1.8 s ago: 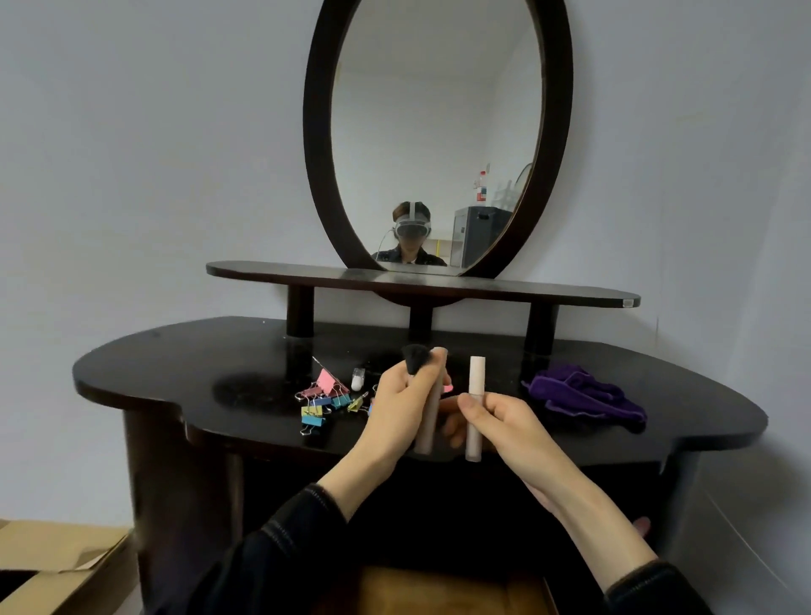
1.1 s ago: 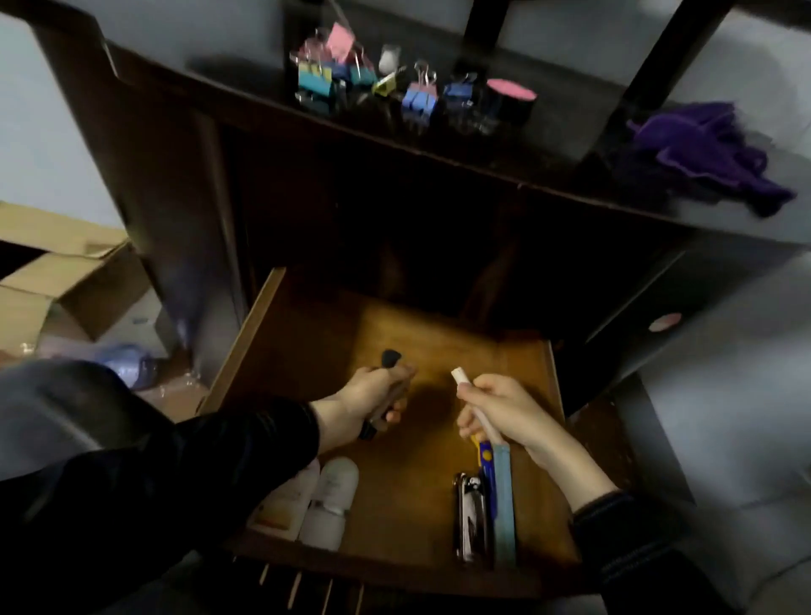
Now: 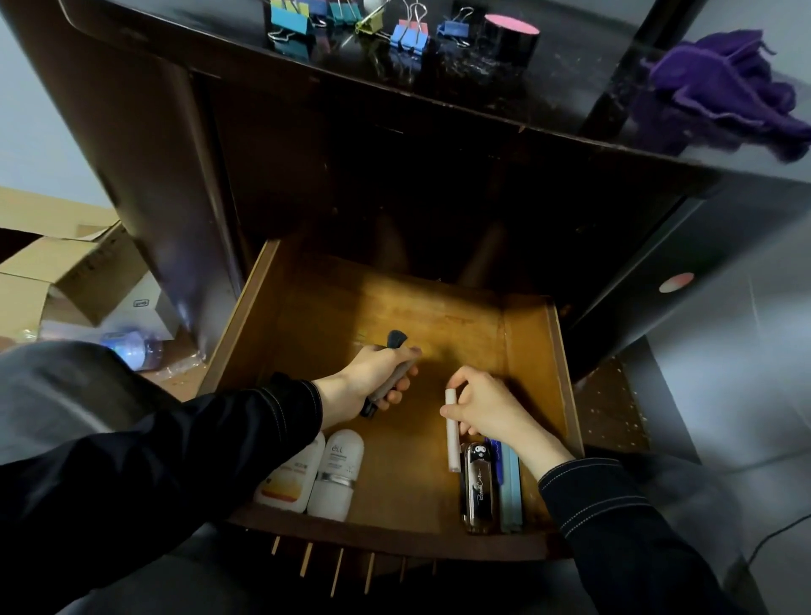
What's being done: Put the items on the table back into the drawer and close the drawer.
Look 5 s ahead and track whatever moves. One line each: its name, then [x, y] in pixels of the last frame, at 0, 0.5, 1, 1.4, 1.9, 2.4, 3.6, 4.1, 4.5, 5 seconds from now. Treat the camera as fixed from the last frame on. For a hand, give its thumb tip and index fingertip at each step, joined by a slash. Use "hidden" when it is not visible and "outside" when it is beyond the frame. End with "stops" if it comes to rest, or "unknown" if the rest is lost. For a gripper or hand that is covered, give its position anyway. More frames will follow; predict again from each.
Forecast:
pale pink cosmetic stick: [452, 430] [455, 482] stops
taupe cosmetic stick: [394, 377] [393, 377] [411, 376] [429, 375] [443, 437] [442, 482] stops
black makeup brush: [387, 365] [385, 366] [396, 369] [396, 375] [383, 374] [383, 375] [389, 380] [396, 387] [410, 392] [421, 400]
beige concealer tube with black cap: hidden hidden hidden hidden hidden hidden [451, 356] [439, 397] [438, 395] [407, 395]
left hand: [422, 350]/[414, 370] [420, 348]/[412, 369] [418, 364]/[430, 374] [426, 362]/[428, 373] [411, 366]/[416, 374] [410, 369]/[414, 378] [413, 371]/[421, 378] [411, 374]/[417, 382] [426, 376]/[435, 391] [441, 376]/[443, 399]
right hand: [442, 409]/[447, 389] [444, 457]/[450, 444] [448, 359]/[442, 356] [463, 352]/[456, 343] [437, 393]/[435, 398] [432, 441]/[440, 437] [471, 341]/[466, 343] [450, 369]/[446, 369] [449, 366]/[446, 364] [437, 353]/[431, 353]

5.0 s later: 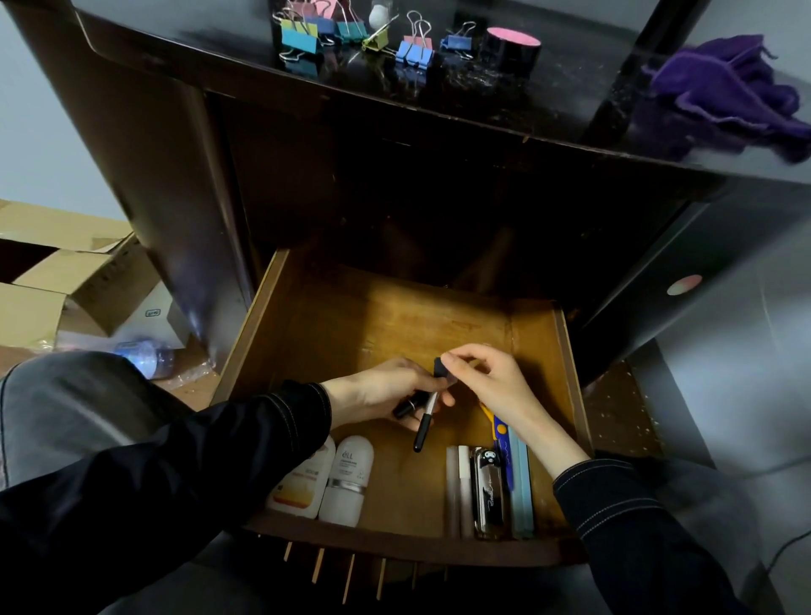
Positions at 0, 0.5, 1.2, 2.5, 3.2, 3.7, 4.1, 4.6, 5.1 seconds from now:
black makeup brush: [430, 406] [449, 397] [441, 465] [440, 487] stops
beige concealer tube with black cap: [416, 401] [389, 366] [394, 369] [429, 394] [420, 360] [430, 411] [425, 435] [428, 481] [426, 503]
left hand: [450, 381]/[451, 404] [401, 376]/[421, 380] [409, 375]/[426, 378] [429, 407]/[435, 394] [422, 356]/[415, 354] [442, 398]/[432, 407] [409, 406]/[403, 404] stops
right hand: [445, 358]/[439, 359] [464, 360]/[464, 355] [434, 423]/[435, 416] [442, 370]/[439, 362] [443, 385]/[442, 366] [438, 369]/[434, 361] [426, 393]/[424, 389] [416, 440]/[420, 432] [417, 467]/[418, 448]

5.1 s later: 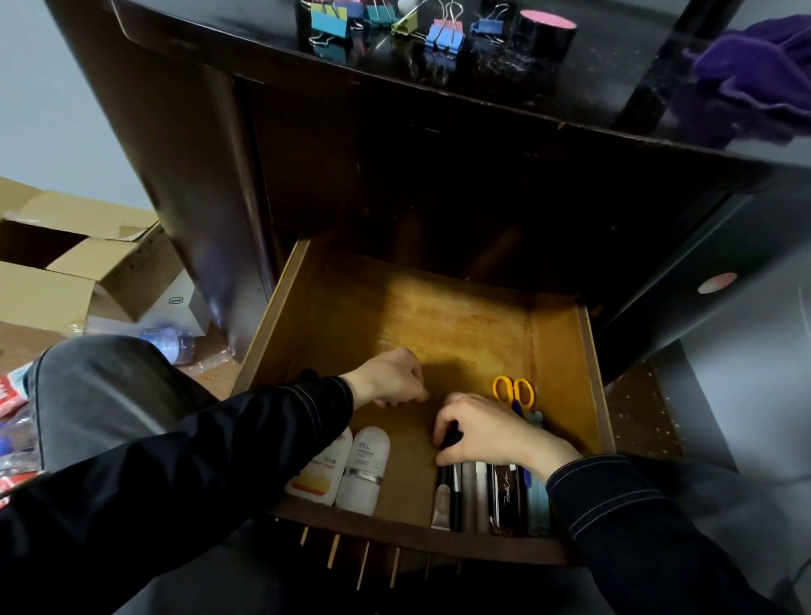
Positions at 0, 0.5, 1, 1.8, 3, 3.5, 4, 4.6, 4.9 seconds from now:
small pink binder clip: [447, 24] [447, 24] [447, 24] [447, 24] [488, 20] outside outside outside outside
bunch of colored binder clips: [402, 23] [402, 23] [402, 23] [402, 23] [425, 28] [443, 38] [447, 27] [469, 4] outside
left hand: [425, 394]/[416, 397] [424, 373]/[418, 380] [484, 215]/[481, 223] [455, 24]/outside [448, 31]/[427, 19] [465, 31]/[452, 22] [462, 18]/[448, 12] outside/[422, 24] outside
right hand: [433, 459]/[435, 441] [437, 408]/[445, 406] [578, 107]/[573, 113] [508, 45]/[518, 7] [477, 14]/[499, 27] outside/[541, 21] outside/[548, 19] outside/[546, 10] outside/[528, 13]

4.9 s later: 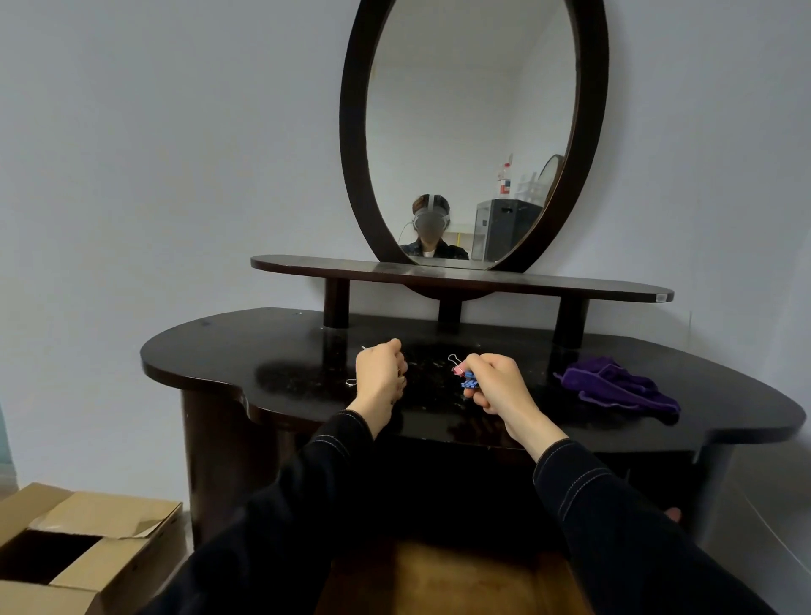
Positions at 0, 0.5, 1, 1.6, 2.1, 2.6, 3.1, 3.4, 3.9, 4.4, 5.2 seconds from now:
small pink binder clip: [459, 369] [445, 359] [442, 362] [480, 368] [471, 522] [461, 600] outside outside outside outside outside
bunch of colored binder clips: [434, 379] [441, 371] [443, 380] [452, 384] [442, 567] outside outside outside outside outside outside
left hand: [398, 348]/[392, 361] [420, 342]/[438, 354] [431, 358]/[460, 350] [455, 365]/[465, 360] [457, 512]/[474, 523] [453, 592]/outside outside outside outside outside outside
right hand: [465, 366]/[460, 380] [448, 353]/[444, 365] [450, 359]/[448, 356] [486, 361]/[477, 366] [480, 518]/[474, 543] [460, 588]/[459, 577] outside outside outside outside outside

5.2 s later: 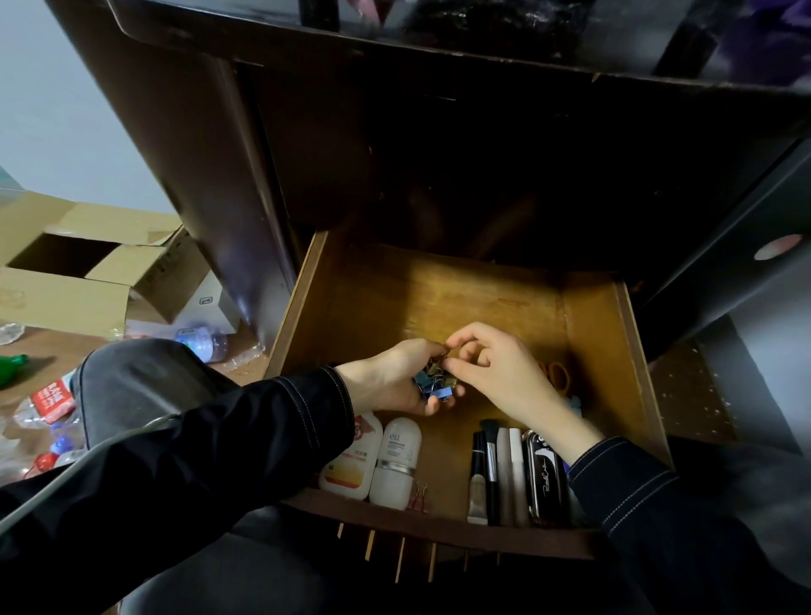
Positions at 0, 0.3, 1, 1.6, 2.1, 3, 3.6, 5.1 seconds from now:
yellow binder clip: hidden hidden hidden [449, 385] [454, 485] [444, 510] stops
bunch of colored binder clips: [436, 382] [419, 367] [420, 362] [434, 387] [421, 366] [422, 364] [422, 365] [423, 377]
left hand: [443, 352]/[459, 373] [420, 333]/[435, 354] [419, 332]/[435, 350] [443, 336]/[459, 383] [415, 325]/[439, 356] [417, 327]/[441, 354] [417, 326]/[440, 354] [437, 331]/[453, 367]
right hand: [446, 361]/[449, 348] [444, 384]/[450, 387] [422, 502]/[437, 496] [446, 369]/[443, 368] [445, 464]/[453, 468] [426, 483]/[434, 484] [423, 488]/[436, 490] [464, 356]/[464, 361]

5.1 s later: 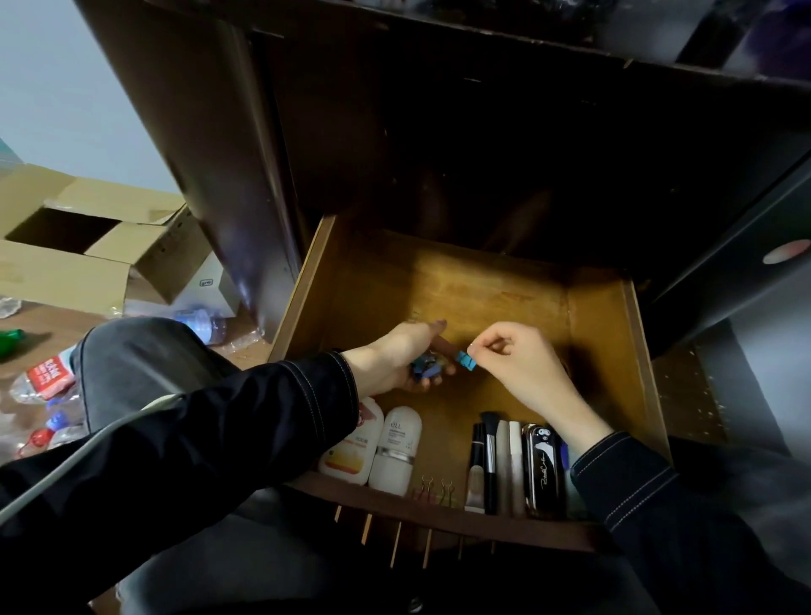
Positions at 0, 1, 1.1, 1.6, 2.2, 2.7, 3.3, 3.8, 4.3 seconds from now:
teal binder clip: [466, 361] [425, 486] stops
teal binder clip: hidden hidden hidden [436, 366] [463, 386] [448, 480] [447, 487] stops
left hand: [442, 321]/[456, 358] [430, 321]/[451, 347] [430, 321]/[450, 348] [445, 324]/[454, 356] [422, 312]/[445, 348] [425, 315]/[448, 348] [425, 316]/[448, 348] [427, 319]/[449, 351] [440, 320]/[451, 352]
right hand: [468, 348]/[469, 353] [430, 466]/[431, 472] [419, 457]/[431, 465] [446, 359]/[445, 348] [467, 366]/[468, 372] [442, 459]/[451, 465] [455, 465]/[457, 472] [442, 458]/[454, 465] [452, 368]/[444, 359]

